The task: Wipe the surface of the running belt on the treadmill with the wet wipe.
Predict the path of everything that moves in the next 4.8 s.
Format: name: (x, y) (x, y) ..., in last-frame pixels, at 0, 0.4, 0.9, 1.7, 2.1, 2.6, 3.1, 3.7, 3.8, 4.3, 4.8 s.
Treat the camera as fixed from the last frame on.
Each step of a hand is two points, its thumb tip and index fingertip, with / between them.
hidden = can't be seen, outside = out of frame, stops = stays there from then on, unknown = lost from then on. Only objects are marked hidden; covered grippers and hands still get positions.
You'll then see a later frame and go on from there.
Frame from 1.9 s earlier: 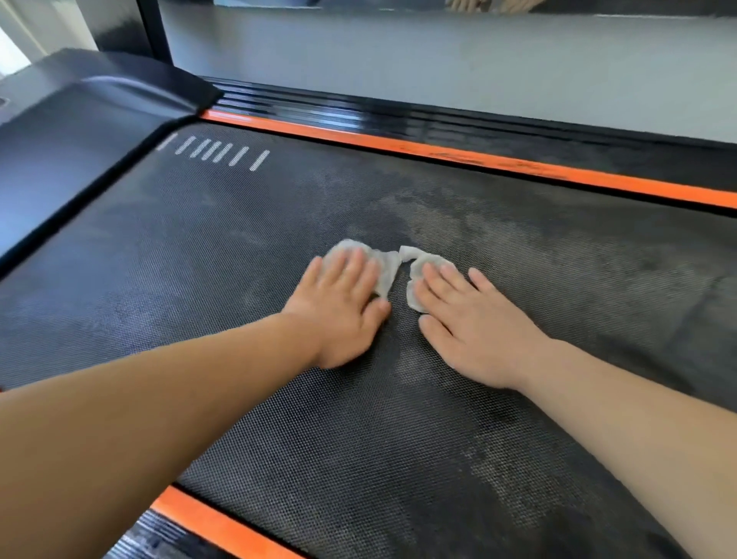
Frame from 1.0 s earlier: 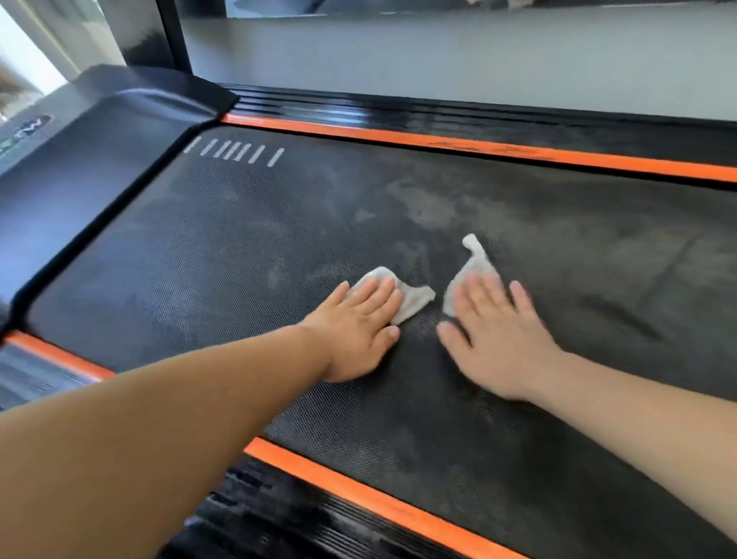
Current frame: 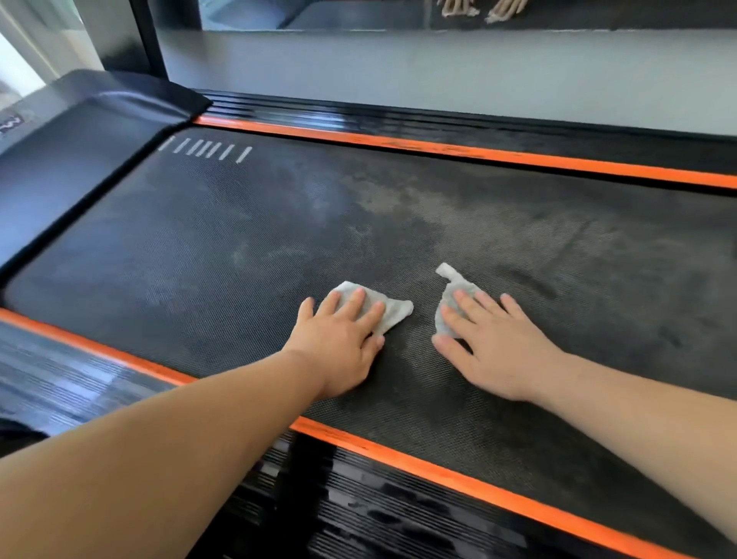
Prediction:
white wet wipe: (371, 307) (385, 309) (346, 279) (345, 353) (332, 351) (272, 347) (280, 353) (346, 344) (351, 340) (357, 354) (408, 390)
white wet wipe: (457, 297) (445, 293) (445, 270) (407, 353) (434, 345) (474, 313) (486, 323) (453, 383) (439, 386) (463, 393) (474, 413)
left hand: (381, 335)/(382, 301) (377, 321)/(372, 294) (367, 311)/(349, 277) (363, 383)/(341, 341) (361, 375)/(361, 330) (315, 361)/(295, 332) (323, 392)/(325, 355) (333, 383)/(348, 348) (341, 388)/(356, 335) (356, 369)/(360, 368) (396, 405)/(398, 406)
right hand: (435, 335)/(436, 306) (439, 312)/(455, 317) (419, 310)/(438, 273) (408, 435)/(405, 373) (433, 406)/(417, 361) (471, 354)/(462, 320) (481, 373)/(465, 340) (463, 439)/(444, 387) (456, 459)/(433, 396) (467, 415)/(471, 418) (483, 425)/(495, 433)

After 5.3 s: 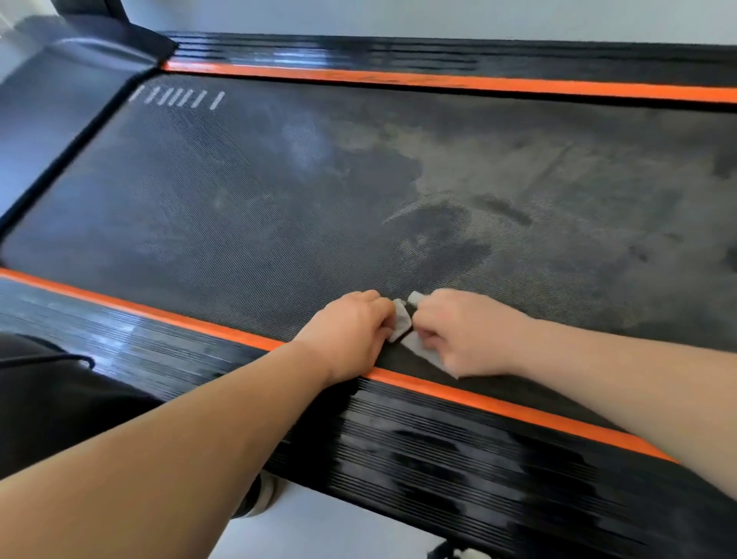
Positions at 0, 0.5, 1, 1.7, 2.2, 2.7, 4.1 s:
white wet wipe: (398, 319) (394, 288) (374, 230) (372, 207) (354, 188) (354, 188) (376, 210)
white wet wipe: (423, 339) (423, 228) (407, 214) (421, 184) (441, 176) (416, 167) (463, 191)
left hand: (389, 329)/(389, 328) (385, 287)/(386, 291) (350, 208)/(355, 203) (367, 233)/(385, 200) (417, 168)/(414, 165) (422, 140)/(413, 139) (366, 226)/(380, 222)
right hand: (433, 337)/(435, 340) (427, 210)/(434, 225) (458, 167)/(447, 161) (433, 195)/(442, 199) (460, 168)/(477, 167) (435, 134)/(436, 147) (442, 221)/(444, 222)

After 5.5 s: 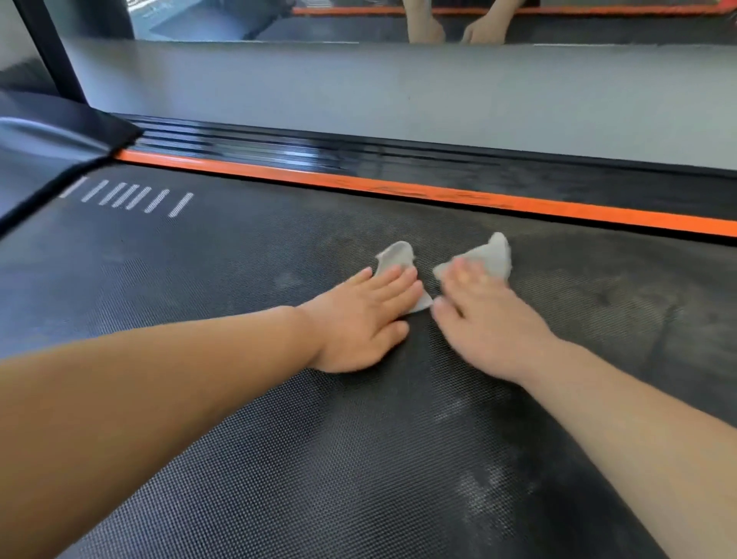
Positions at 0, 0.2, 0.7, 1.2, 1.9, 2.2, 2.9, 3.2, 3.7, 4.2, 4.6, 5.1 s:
white wet wipe: (400, 271) (351, 238) (379, 224) (437, 226) (499, 312) (493, 326) (499, 375) (460, 287) (628, 384) (542, 378) (528, 477) outside
white wet wipe: (480, 260) (487, 255) (620, 261) (655, 268) (623, 281) (566, 318) (563, 335) (606, 281) (704, 304) (636, 305) (616, 470) outside
left hand: (402, 316)/(414, 274) (358, 272)/(358, 238) (404, 247)/(394, 226) (456, 253)/(450, 234) (480, 333)/(494, 338) (467, 359)/(504, 365) (522, 453)/(507, 369) (509, 329)/(475, 278) (630, 435)/(629, 367) (583, 462)/(553, 379) outside/(548, 463) outside
right hand: (434, 299)/(438, 269) (464, 277)/(456, 262) (583, 268)/(596, 261) (620, 287)/(618, 271) (616, 300)/(605, 273) (584, 315)/(551, 298) (556, 375)/(553, 335) (578, 302)/(596, 276) (683, 345)/(670, 309) (618, 341)/(625, 304) outside/(609, 464) outside/(594, 558)

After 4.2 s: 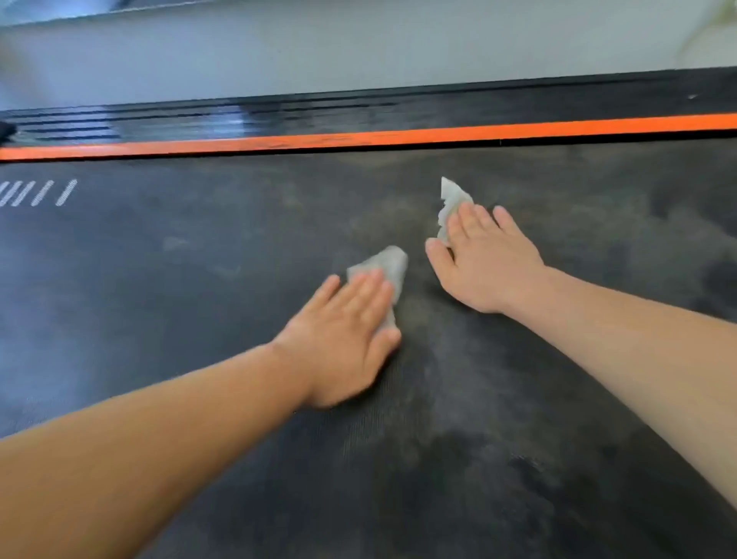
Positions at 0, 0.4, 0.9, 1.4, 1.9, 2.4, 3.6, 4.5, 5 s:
white wet wipe: (380, 280) (367, 359) (388, 471) (399, 471) (434, 320) (449, 386) (579, 464) (615, 480) (560, 460)
white wet wipe: (453, 209) (410, 329) (405, 396) (453, 422) (479, 316) (519, 363) (652, 470) (692, 504) outside
left hand: (394, 331)/(386, 279) (383, 409)/(377, 339) outside/(433, 464) outside/(427, 458) (476, 353)/(450, 298) (500, 428)/(455, 365) (617, 531)/(574, 435) (654, 549)/(592, 448) (633, 525)/(558, 435)
right hand: (434, 240)/(455, 211) (438, 409)/(424, 331) (402, 466)/(410, 396) (443, 482)/(460, 421) (496, 347)/(487, 306) (532, 425)/(514, 357) outside/(630, 470) outside/(677, 505) outside/(733, 520)

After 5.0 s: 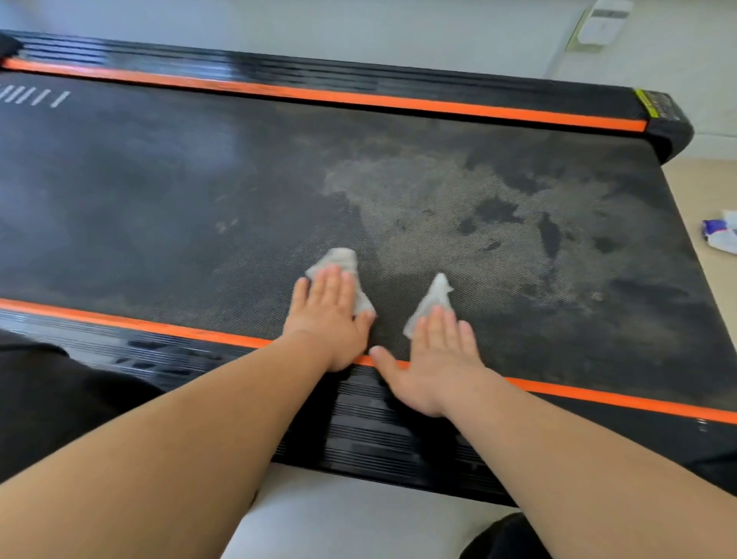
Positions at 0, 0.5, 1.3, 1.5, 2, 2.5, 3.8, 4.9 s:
white wet wipe: (340, 277) (360, 284) (370, 283) (373, 272) (337, 228) (368, 266) (389, 292) (432, 305)
white wet wipe: (432, 304) (488, 311) (474, 298) (459, 273) (394, 206) (415, 245) (544, 301) (481, 286)
left hand: (367, 309)/(348, 270) (378, 317)/(375, 278) (385, 323)/(380, 288) (392, 298)/(385, 264) (363, 265)/(352, 229) (381, 303)/(375, 262) (422, 328)/(402, 290) (419, 324)/(431, 312)
right hand: (376, 349)/(423, 315) (427, 327)/(482, 319) (419, 321)/(448, 299) (412, 299)/(430, 273) (361, 233)/(367, 211) (383, 277)/(390, 243) (505, 321)/(512, 313) (471, 324)/(460, 276)

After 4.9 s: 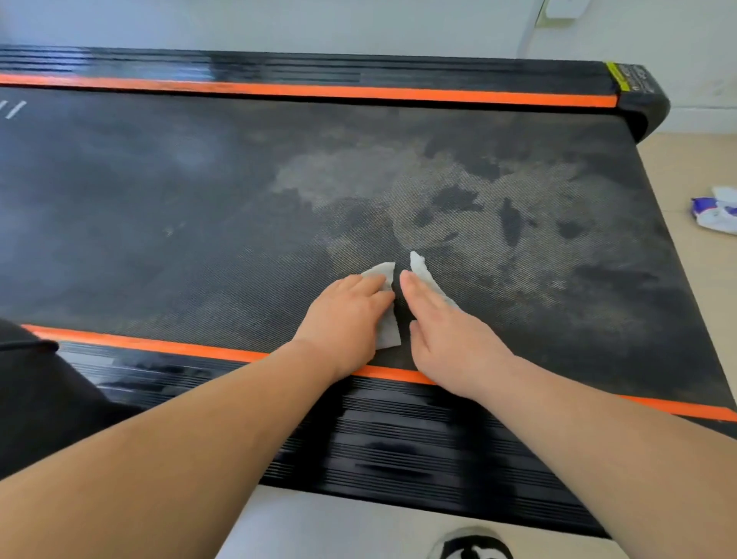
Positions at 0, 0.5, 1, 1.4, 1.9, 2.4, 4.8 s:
white wet wipe: (381, 301) (377, 295) (315, 234) (302, 190) (285, 153) (308, 165) (396, 280)
white wet wipe: (426, 279) (452, 273) (386, 223) (362, 167) (365, 137) (387, 142) hidden
left hand: (367, 322)/(381, 309) (374, 326)/(393, 293) (338, 250)/(329, 219) (307, 205)/(300, 178) (306, 169)/(293, 151) (349, 191)/(341, 166) (423, 321)/(412, 281)
right hand: (416, 320)/(406, 270) (437, 317)/(435, 279) (366, 262)/(367, 230) (343, 190)/(345, 192) (353, 148)/(356, 156) (383, 155)/(382, 142) unknown

